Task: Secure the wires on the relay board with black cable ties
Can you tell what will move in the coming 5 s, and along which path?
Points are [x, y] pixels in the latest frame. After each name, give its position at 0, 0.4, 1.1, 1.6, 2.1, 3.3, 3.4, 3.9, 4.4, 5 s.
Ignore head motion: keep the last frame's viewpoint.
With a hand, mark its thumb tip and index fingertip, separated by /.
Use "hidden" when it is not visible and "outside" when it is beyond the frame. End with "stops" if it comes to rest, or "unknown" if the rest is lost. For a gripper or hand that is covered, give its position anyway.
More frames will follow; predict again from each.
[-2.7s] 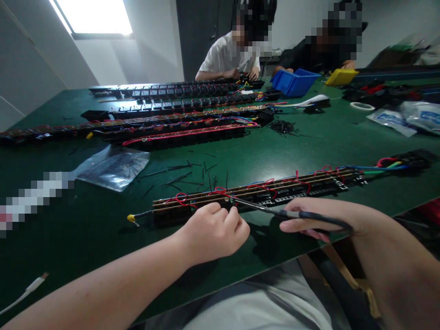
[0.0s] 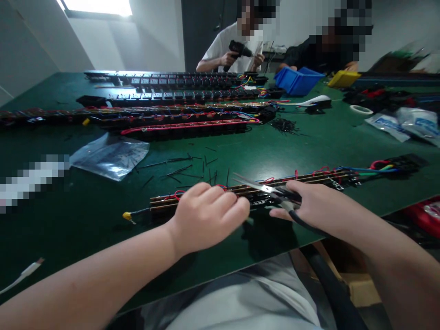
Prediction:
black-handled scissors: [276, 194] [266, 195] [254, 190] [259, 181] [252, 191] [263, 160] [263, 158] [255, 159] stops
long black relay board with wires: [274, 192] [273, 191] [271, 190] [271, 190] [271, 190] [270, 189] [274, 188] [273, 190] [230, 199] [231, 204]
left hand: [238, 200]/[237, 201] [205, 168]/[197, 169] [215, 178]/[211, 174] [215, 175]/[210, 171] [214, 172]/[209, 168] [210, 168]/[200, 170] [218, 181]/[206, 179] [207, 200]/[197, 194] [226, 213]/[216, 215] [235, 237]/[218, 237]
right hand: [269, 209]/[287, 201] [259, 208]/[279, 201] [253, 202]/[273, 195] [261, 187]/[277, 189] [246, 208]/[267, 196] [266, 167]/[273, 164] [267, 165]/[270, 161] [259, 182]/[259, 168] [226, 200]/[230, 187] [215, 197]/[203, 188]

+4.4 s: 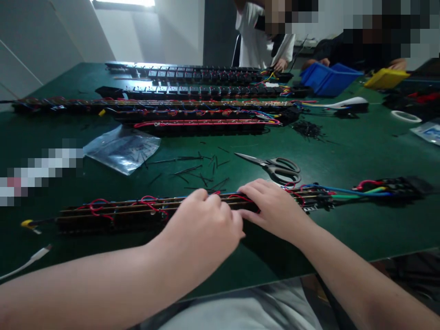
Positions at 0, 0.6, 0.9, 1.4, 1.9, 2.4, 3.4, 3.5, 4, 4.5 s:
long black relay board with wires: [237, 205] [238, 210] [244, 219] [241, 217] [239, 207] [239, 209] [241, 209] [241, 208] [244, 211] [246, 208]
black cable tie: hidden [229, 182] [229, 182] [229, 182] [229, 182] [230, 178] [227, 167] [228, 168] [222, 172] [229, 180]
left hand: [233, 224]/[222, 226] [241, 252]/[222, 248] [230, 249]/[228, 242] [228, 232]/[219, 235] [218, 197]/[216, 192] [220, 195]/[212, 189] [216, 193]/[216, 186] [215, 193]/[217, 187] [219, 195]/[219, 187] [221, 194]/[217, 193]
right hand: [234, 209]/[239, 194] [223, 204]/[211, 192] [238, 200]/[224, 193] [238, 200]/[225, 190] [241, 181]/[229, 183] [235, 174]/[231, 173] [238, 167]/[238, 169] [240, 167]/[239, 166] [232, 170]/[231, 171] [237, 178]/[230, 175]

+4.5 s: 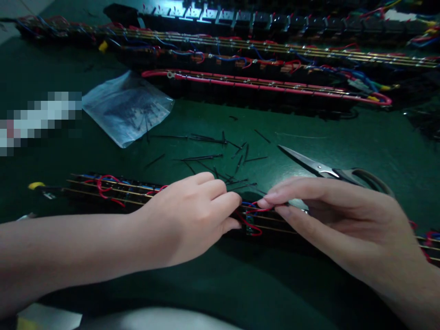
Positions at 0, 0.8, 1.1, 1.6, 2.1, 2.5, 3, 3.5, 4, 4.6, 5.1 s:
long black relay board with wires: [267, 220] [268, 226] [269, 228] [269, 229] [268, 229] [267, 228] [268, 228] [267, 229] [265, 229] [264, 228] [261, 228]
black cable tie: [260, 208] [264, 215] [269, 221] [266, 221] [259, 213] [265, 215] [263, 217] [257, 223] [254, 225] stops
left hand: [237, 216]/[232, 207] [236, 226]/[229, 210] [233, 223]/[231, 210] [233, 224]/[232, 212] [233, 225]/[231, 210] [231, 224]/[231, 211] [233, 225]/[232, 211] [232, 223]/[231, 213] [231, 218]/[232, 212] stops
right hand: [276, 209]/[266, 205] [273, 205]/[279, 203] [281, 216]/[288, 216] [276, 217]/[279, 214] [269, 206]/[273, 195] [274, 207]/[278, 210] [271, 212]/[276, 214] [263, 225]/[265, 226] [259, 227]/[261, 228] [260, 226]/[261, 230] [260, 222]/[258, 228]

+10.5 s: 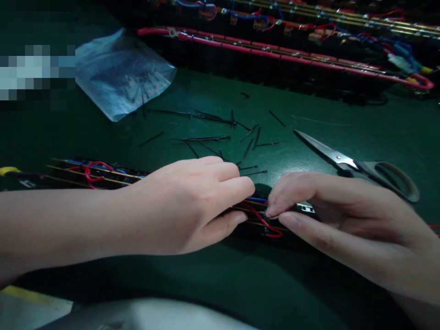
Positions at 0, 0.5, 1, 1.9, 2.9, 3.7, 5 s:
black cable tie: [265, 215] [265, 215] [266, 216] [266, 215] [270, 215] [273, 213] [278, 206]
right hand: [277, 217]/[273, 225] [274, 214]/[269, 219] [277, 215]/[274, 223] [275, 217]/[271, 222] [279, 217]/[281, 221] [284, 213]/[283, 213] [287, 204]/[297, 209]

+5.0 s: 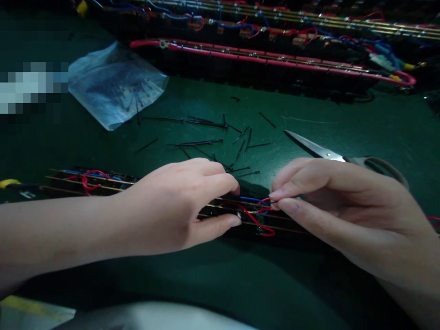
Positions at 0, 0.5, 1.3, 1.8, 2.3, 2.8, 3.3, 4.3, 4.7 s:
black cable tie: [265, 204] [257, 211] stops
left hand: [235, 214]/[234, 197] [235, 213]/[234, 200] [235, 212]/[233, 201] [233, 214]/[231, 203] [233, 214]/[231, 207] [234, 213]/[231, 206] [233, 214]/[230, 206] [235, 212]/[234, 201] [234, 211]/[232, 202]
right hand: [273, 202]/[282, 206] [266, 213]/[266, 215] [263, 216]/[263, 219] [263, 211]/[260, 215] [265, 209]/[264, 220] [265, 209]/[264, 218] [265, 210]/[262, 216] [262, 214]/[259, 218] [264, 214]/[263, 217]

